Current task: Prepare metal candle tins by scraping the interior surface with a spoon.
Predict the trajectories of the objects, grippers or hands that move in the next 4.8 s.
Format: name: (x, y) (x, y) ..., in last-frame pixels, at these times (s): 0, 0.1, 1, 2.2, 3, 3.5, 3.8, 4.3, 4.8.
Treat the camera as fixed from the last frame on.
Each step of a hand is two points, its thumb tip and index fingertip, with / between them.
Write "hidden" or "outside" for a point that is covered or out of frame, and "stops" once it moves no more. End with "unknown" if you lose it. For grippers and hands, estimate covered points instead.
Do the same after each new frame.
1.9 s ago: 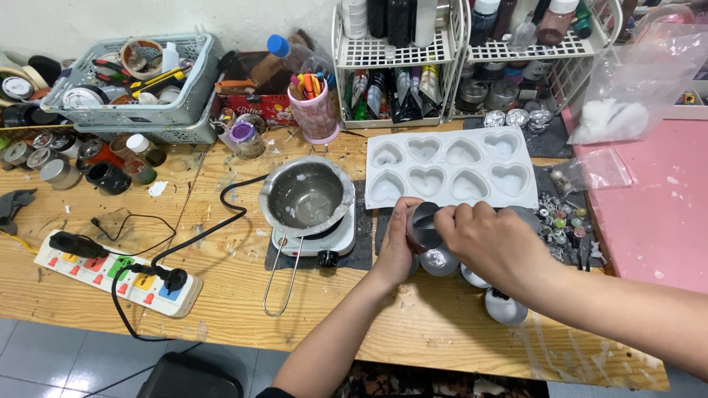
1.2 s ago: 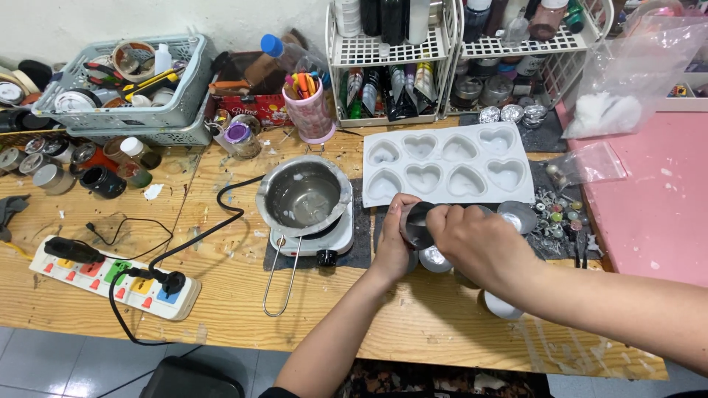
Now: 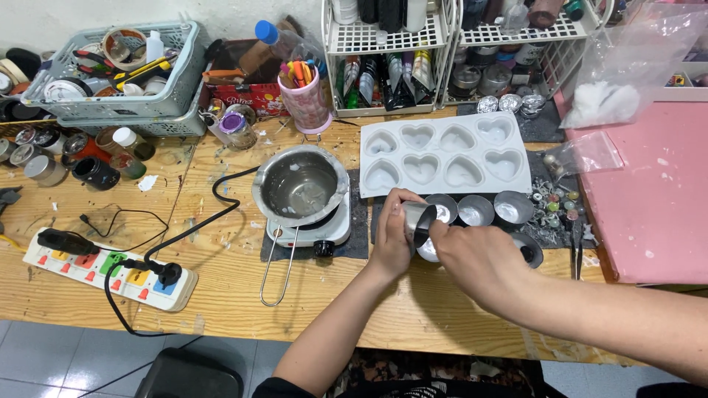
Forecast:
small metal candle tin: (417, 222) (413, 219) (413, 226) (411, 208) (414, 209) (408, 209) (405, 209) (411, 217) (418, 229)
metal spoon: (424, 230) (418, 229) (413, 235) (333, 160) (324, 159) (395, 171) (414, 199) (414, 216) (427, 220)
left hand: (395, 204)/(417, 206) (390, 201)/(415, 203) (394, 201)/(419, 210) (380, 195)/(404, 184) (382, 193)/(411, 186) (379, 191)/(412, 193) (376, 191)/(408, 194) (387, 194)/(412, 207) (403, 207)/(425, 216)
right hand: (459, 240)/(457, 236) (464, 250)/(453, 235) (448, 245)/(443, 237) (333, 181)/(359, 153) (327, 186)/(356, 151) (413, 178)/(424, 166) (435, 205)/(446, 191) (453, 224)/(454, 219) (460, 234)/(454, 227)

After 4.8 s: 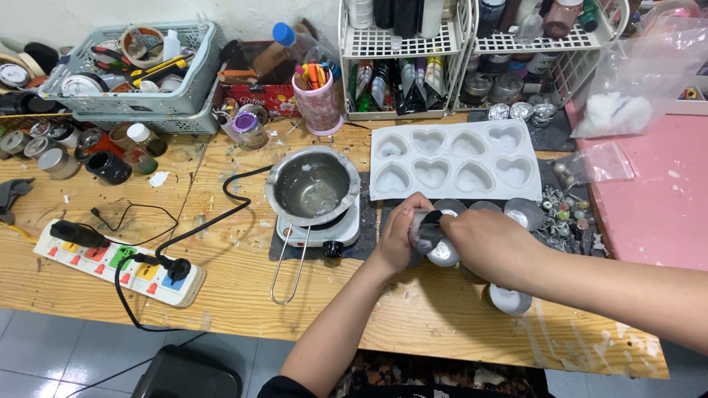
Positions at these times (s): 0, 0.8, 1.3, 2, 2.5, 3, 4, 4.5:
small metal candle tin: (424, 230) (425, 227) (418, 221) (413, 216) (418, 210) (410, 210) (414, 222) (413, 211)
metal spoon: (433, 221) (432, 222) (427, 212) (423, 202) (342, 165) (352, 173) (422, 220) (427, 203)
left hand: (410, 207)/(430, 217) (408, 209)/(431, 215) (397, 205)/(418, 208) (390, 202)/(415, 199) (389, 194)/(412, 198) (382, 189)/(412, 193) (395, 204)/(418, 204) (390, 202)/(412, 195)
right hand: (464, 235)/(459, 229) (452, 236)/(454, 235) (450, 226)/(445, 220) (418, 216)/(427, 233) (332, 170)/(348, 167) (371, 173)/(368, 164) (452, 233)/(444, 221) (469, 215)/(463, 208)

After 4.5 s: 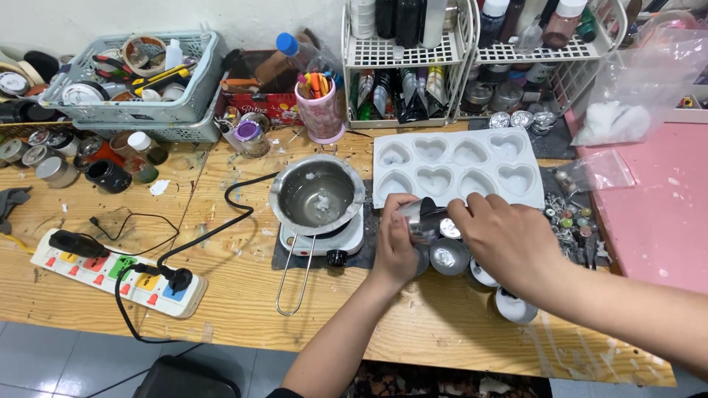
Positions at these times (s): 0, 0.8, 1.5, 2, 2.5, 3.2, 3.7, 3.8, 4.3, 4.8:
small metal candle tin: (418, 220) (412, 227) (411, 219) (414, 222) (416, 222) (421, 219) (424, 222) (422, 221) (430, 224) (431, 231)
metal spoon: (433, 212) (420, 213) (420, 209) (417, 221) (424, 221) (425, 210) (349, 173) (346, 168) (437, 224) (441, 226)
left hand: (396, 211)/(417, 204) (389, 208)/(418, 213) (387, 209)/(416, 205) (388, 202)/(419, 211) (393, 207)/(420, 210) (389, 205)/(419, 204) (394, 202)/(427, 213) (392, 203)/(427, 214) (401, 206)/(434, 213) (412, 213)/(437, 225)
right hand: (475, 225)/(470, 217) (426, 221)/(452, 225) (442, 220)/(451, 217) (452, 225)/(449, 221) (433, 232)/(450, 226) (429, 214)/(449, 229) (343, 186)/(374, 164) (354, 173)/(375, 160) (481, 223)/(477, 214) (482, 233)/(474, 224)

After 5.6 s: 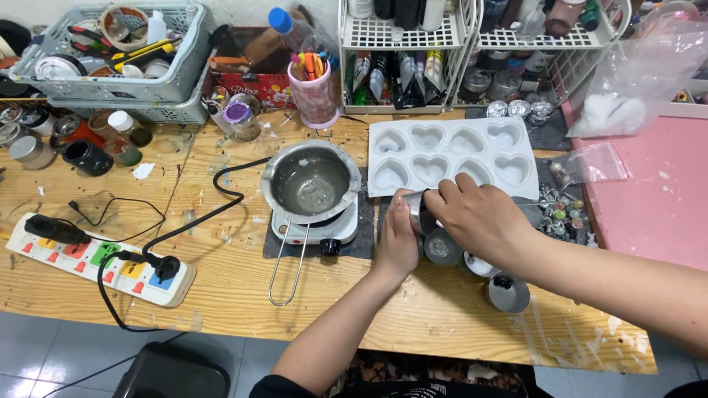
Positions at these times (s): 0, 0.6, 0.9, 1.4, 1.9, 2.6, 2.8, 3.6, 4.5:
small metal candle tin: (417, 211) (410, 213) (415, 215) (423, 220) (433, 217) (421, 211) (420, 212) (417, 211) (424, 226)
metal spoon: (426, 207) (422, 203) (426, 206) (432, 211) (399, 190) (352, 161) (333, 168) (471, 148) (480, 211)
left hand: (400, 199)/(421, 203) (393, 202)/(417, 205) (406, 215)/(414, 201) (404, 201)/(427, 210) (425, 216)/(427, 202) (389, 193)/(421, 209) (389, 192)/(420, 218) (389, 194)/(422, 218) (398, 197)/(438, 214)
right hand: (452, 213)/(448, 203) (446, 220)/(435, 212) (449, 226)/(441, 218) (450, 230)/(443, 224) (446, 226)/(448, 230) (343, 175)/(373, 171) (345, 172)/(356, 157) (478, 152)/(459, 171) (495, 219)/(479, 212)

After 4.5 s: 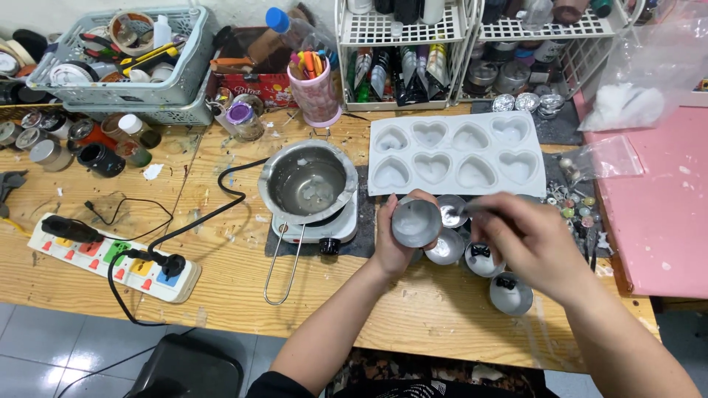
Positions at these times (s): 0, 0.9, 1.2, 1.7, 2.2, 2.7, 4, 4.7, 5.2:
small metal candle tin: (416, 222) (417, 217) (422, 219) (426, 237) (428, 238) (430, 218) (430, 230) (424, 200) (417, 198)
metal spoon: (470, 208) (426, 208) (426, 210) (422, 228) (432, 233) (437, 206) (439, 224) (436, 193) (337, 156)
left hand: (390, 193)/(431, 210) (393, 208)/(424, 199) (401, 196)/(432, 207) (416, 203)/(419, 244) (426, 214)/(426, 252) (407, 203)/(435, 198) (424, 206)/(428, 243) (406, 195)/(426, 182) (384, 186)/(421, 205)
right hand: (485, 216)/(470, 209) (455, 226)/(456, 217) (460, 234)/(453, 218) (452, 243)/(450, 237) (477, 263)/(459, 244) (463, 221)/(463, 210) (467, 250)/(465, 240) (439, 200)/(452, 225) (330, 170)/(359, 165)

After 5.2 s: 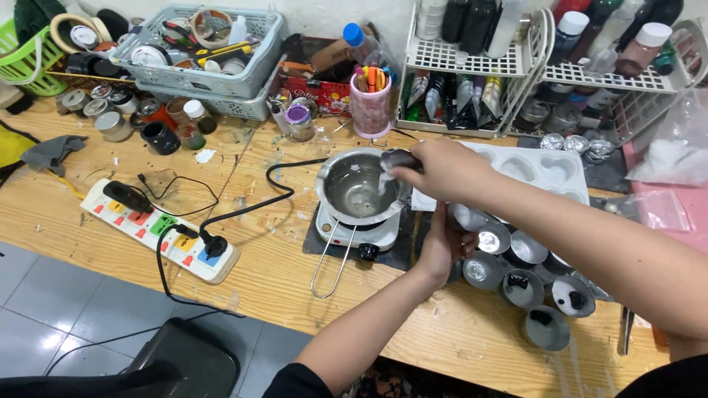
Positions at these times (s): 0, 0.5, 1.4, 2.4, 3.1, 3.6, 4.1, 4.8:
small metal candle tin: (468, 216) (459, 223) (466, 235) (474, 247) (467, 241) (471, 234) (475, 241) (467, 229)
metal spoon: (399, 161) (467, 182) (471, 223) (486, 235) (486, 235) (482, 227) (484, 237) (477, 223)
left hand: (437, 199)/(471, 223) (428, 197)/(472, 218) (451, 211)/(471, 226) (467, 222)/(477, 239) (452, 208)/(478, 230) (457, 219)/(480, 216) (459, 221)/(483, 227) (448, 203)/(477, 217)
right hand: (392, 174)/(417, 174) (475, 190)/(487, 188) (499, 239)/(498, 233) (513, 251)/(509, 243) (532, 249)/(520, 235) (509, 256)/(508, 244) (488, 254)/(496, 259) (473, 237)/(483, 248)

